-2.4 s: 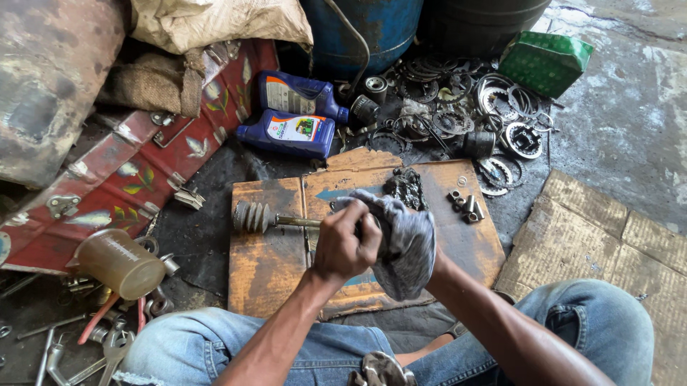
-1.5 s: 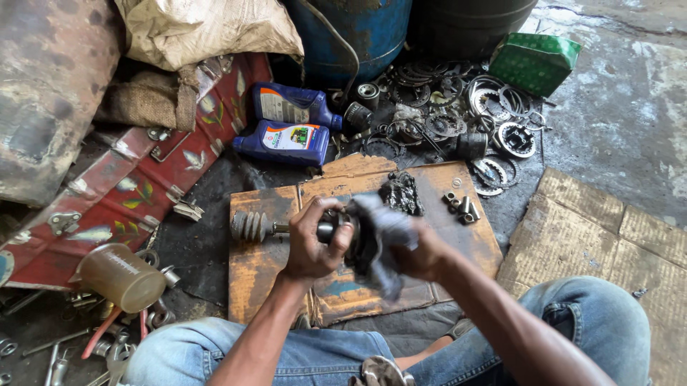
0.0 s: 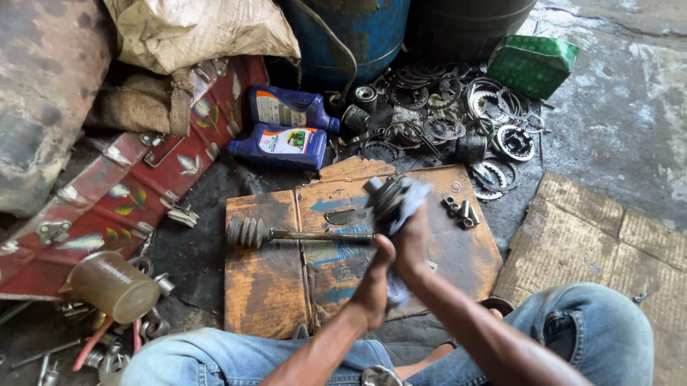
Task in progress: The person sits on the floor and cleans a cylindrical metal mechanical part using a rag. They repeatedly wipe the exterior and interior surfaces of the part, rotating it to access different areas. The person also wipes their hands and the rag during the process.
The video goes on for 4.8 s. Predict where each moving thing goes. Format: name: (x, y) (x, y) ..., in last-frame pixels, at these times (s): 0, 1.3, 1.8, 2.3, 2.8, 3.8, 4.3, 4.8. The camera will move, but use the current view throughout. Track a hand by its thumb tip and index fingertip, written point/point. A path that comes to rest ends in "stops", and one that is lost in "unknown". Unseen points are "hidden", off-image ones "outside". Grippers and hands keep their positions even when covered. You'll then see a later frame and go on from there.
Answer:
black ribbed rubber axle boot: (386, 200) (409, 172) (346, 213) (360, 224) (372, 238) (372, 257) (363, 271) (379, 259)
greasy grey-blue rag: (408, 214) (409, 205) (399, 206) (378, 253) (389, 250) (394, 278) (371, 224) (374, 233)
left hand: (381, 251)/(419, 251) (360, 224)/(356, 225) (370, 233)/(365, 214) (354, 213)/(356, 212) (380, 231)/(372, 233) (384, 251)/(371, 234) (350, 223)/(376, 229) (386, 260)/(384, 238)
right hand: (414, 201)/(405, 192) (431, 178)/(428, 165) (406, 210)/(397, 189) (386, 223)/(397, 222) (397, 224)/(384, 224) (377, 235)/(366, 243) (372, 246)/(368, 234) (391, 225)/(368, 225)

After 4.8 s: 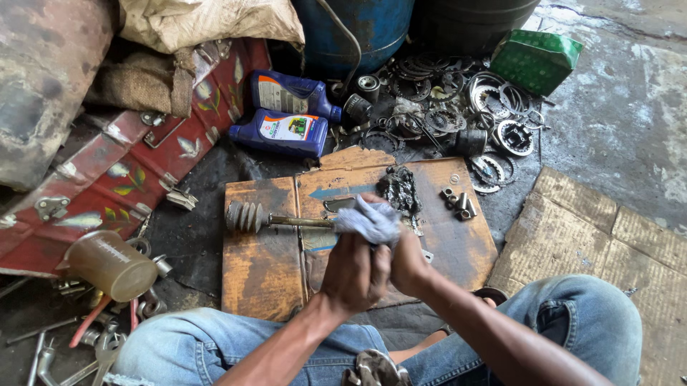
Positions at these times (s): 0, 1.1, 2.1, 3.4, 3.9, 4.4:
black ribbed rubber axle boot: (374, 247) hidden (302, 209) (355, 239) (342, 224) (318, 210)
greasy grey-blue rag: (368, 222) (377, 234) (396, 193) (361, 267) (380, 229) (384, 230)
left hand: (380, 247)/(378, 226) (373, 237)/(376, 231) (286, 188)/(309, 192) (346, 211)/(352, 224) (328, 202)/(331, 205) (300, 189)/(303, 204)
right hand: (385, 214)/(362, 214) (378, 199)/(346, 209) (434, 155)/(417, 160) (378, 224)/(383, 224) (397, 189)/(388, 193) (388, 217)/(374, 217)

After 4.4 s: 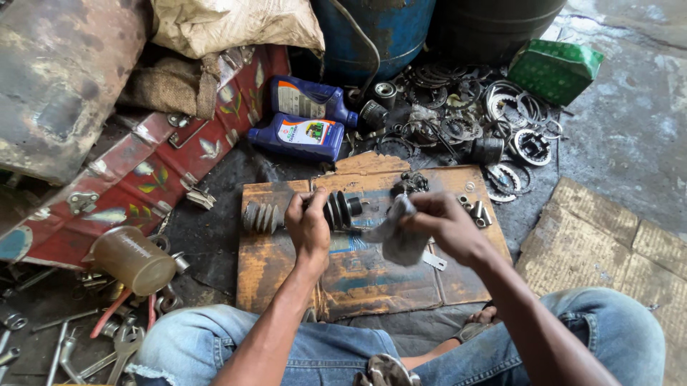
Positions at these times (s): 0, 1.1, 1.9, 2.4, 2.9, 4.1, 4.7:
black ribbed rubber axle boot: (337, 210) (390, 246) (366, 228) (363, 225) (367, 232) (383, 260) (361, 225)
greasy grey-blue rag: (401, 233) (405, 270) (411, 239) (374, 248) (386, 253) (395, 287) (420, 232)
left hand: (320, 188)/(322, 203) (398, 242)/(391, 235) (366, 218)/(357, 211) (365, 215)/(359, 212) (365, 217)/(361, 219) (389, 256)/(384, 241) (348, 214)/(349, 210)
right hand: (406, 220)/(392, 219) (398, 228)/(398, 223) (417, 205)/(402, 199) (387, 243)/(379, 210) (391, 237)/(382, 211) (385, 242)/(378, 246) (423, 199)/(412, 204)

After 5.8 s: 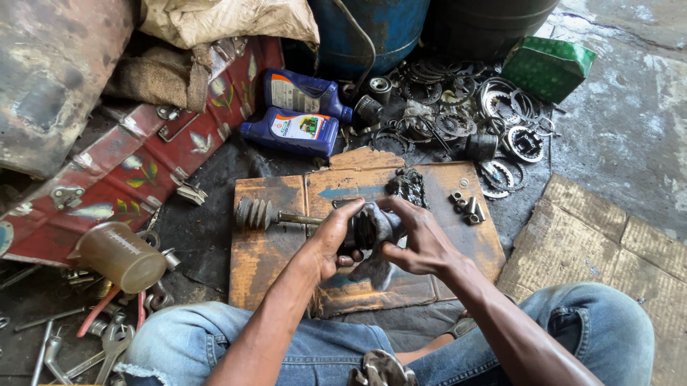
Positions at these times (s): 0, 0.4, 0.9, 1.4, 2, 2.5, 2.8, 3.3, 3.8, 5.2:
black ribbed rubber axle boot: (365, 229) (368, 225) (374, 223) (387, 241) (353, 212) (356, 221) (356, 225) (380, 232) (355, 215) (359, 221)
greasy grey-blue rag: (381, 244) (374, 245) (394, 251) (436, 244) (405, 241) (373, 231) (374, 236) (400, 252) (420, 196) (407, 240)
left hand: (361, 198)/(371, 224) (359, 201)/(364, 221) (381, 215)/(375, 218) (376, 226)/(383, 218) (341, 190)/(346, 204) (353, 201)/(358, 210) (352, 199)/(361, 201) (376, 215)/(377, 213) (339, 194)/(353, 199) (344, 195)/(362, 214)
right hand: (383, 250)/(376, 207) (387, 237)/(383, 213) (399, 211)/(391, 201) (416, 208)/(410, 185) (400, 206)/(402, 185) (377, 230)/(374, 185) (380, 224)/(376, 206) (392, 207)/(394, 193) (426, 190)/(424, 170) (390, 210)/(388, 196)

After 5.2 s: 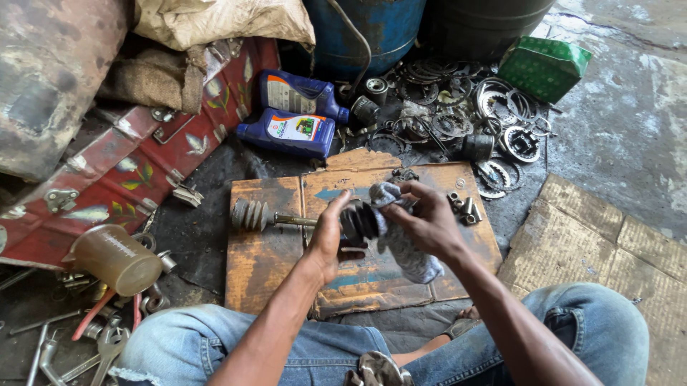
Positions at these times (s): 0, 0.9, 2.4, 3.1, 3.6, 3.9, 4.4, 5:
black ribbed rubber axle boot: (359, 222) (352, 223) (339, 208) (334, 203) (328, 201) (335, 203) (355, 226) (375, 230)
greasy grey-blue rag: (406, 241) (365, 235) (392, 207) (350, 311) (355, 262) (388, 238) (374, 247) (383, 258)
left hand: (343, 196)/(361, 215) (342, 200)/(344, 216) (320, 189)/(326, 205) (314, 182)/(321, 197) (308, 181)/(314, 194) (317, 185)/(322, 196) (348, 203)/(348, 224) (364, 211)/(368, 222)
right hand: (389, 211)/(387, 197) (376, 226)/(371, 200) (408, 211)/(401, 198) (363, 272)/(355, 250) (368, 245)/(362, 230) (390, 214)/(383, 205) (372, 251)/(365, 208) (396, 235)/(397, 228)

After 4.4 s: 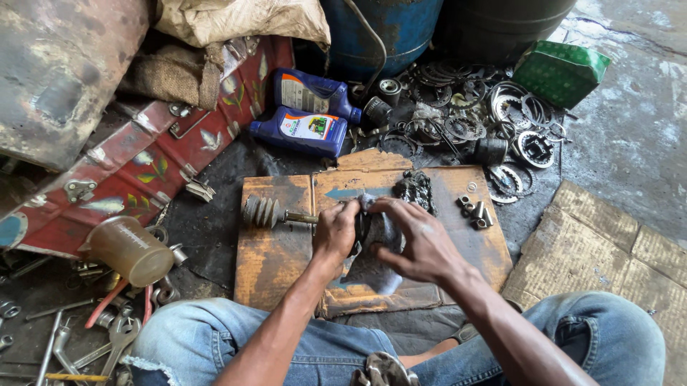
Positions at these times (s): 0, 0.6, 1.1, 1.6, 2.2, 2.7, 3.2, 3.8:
black ribbed rubber axle boot: (362, 227) (382, 232) (362, 221) (359, 247) (352, 235) (319, 195) (337, 202) (345, 208)
greasy grey-blue rag: (380, 249) (389, 260) (398, 216) (369, 242) (361, 219) (382, 255) (378, 268) (370, 273)
left hand: (355, 205)/(354, 225) (371, 213)/(375, 223) (352, 204)/(345, 214) (343, 222)/(354, 234) (329, 219)/(353, 220) (298, 186)/(332, 192) (310, 183)/(319, 191) (324, 191)/(328, 206)
right hand: (379, 252)/(372, 209) (402, 237)/(403, 230) (414, 208)/(408, 175) (364, 253)/(359, 202) (369, 245)/(354, 227) (389, 239)/(380, 227) (388, 266)/(376, 248) (366, 255)/(373, 244)

